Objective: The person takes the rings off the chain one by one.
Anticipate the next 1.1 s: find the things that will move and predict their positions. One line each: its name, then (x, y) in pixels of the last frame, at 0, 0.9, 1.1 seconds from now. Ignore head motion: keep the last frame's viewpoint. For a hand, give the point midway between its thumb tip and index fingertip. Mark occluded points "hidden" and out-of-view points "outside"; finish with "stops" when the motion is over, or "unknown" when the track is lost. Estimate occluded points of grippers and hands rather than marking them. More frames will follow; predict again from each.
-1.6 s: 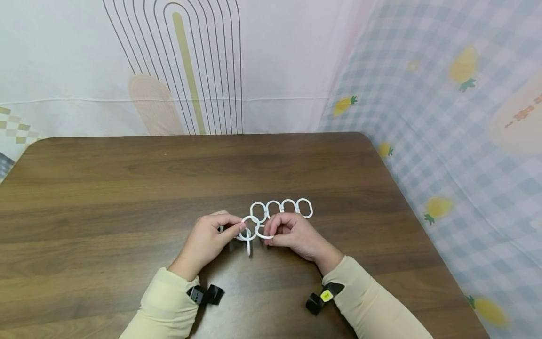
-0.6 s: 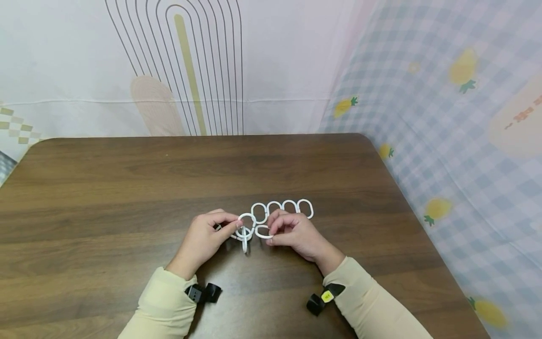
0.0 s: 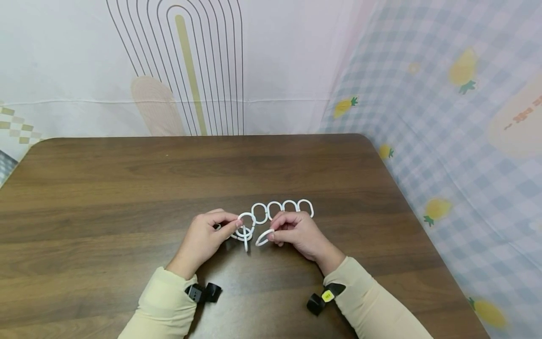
white oval plastic ring: (265, 237) (290, 209) (293, 207)
right hand: (272, 236) (296, 207) (300, 203)

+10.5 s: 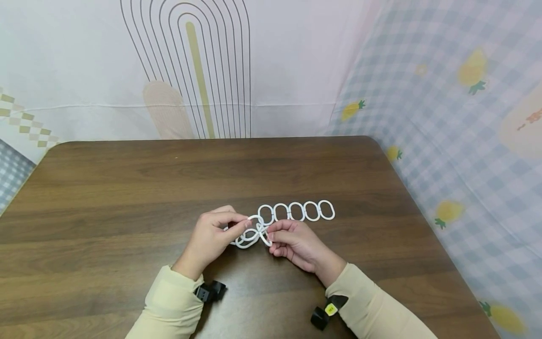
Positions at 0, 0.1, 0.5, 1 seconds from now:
right hand: (269, 235) (269, 235) (270, 241) (269, 251)

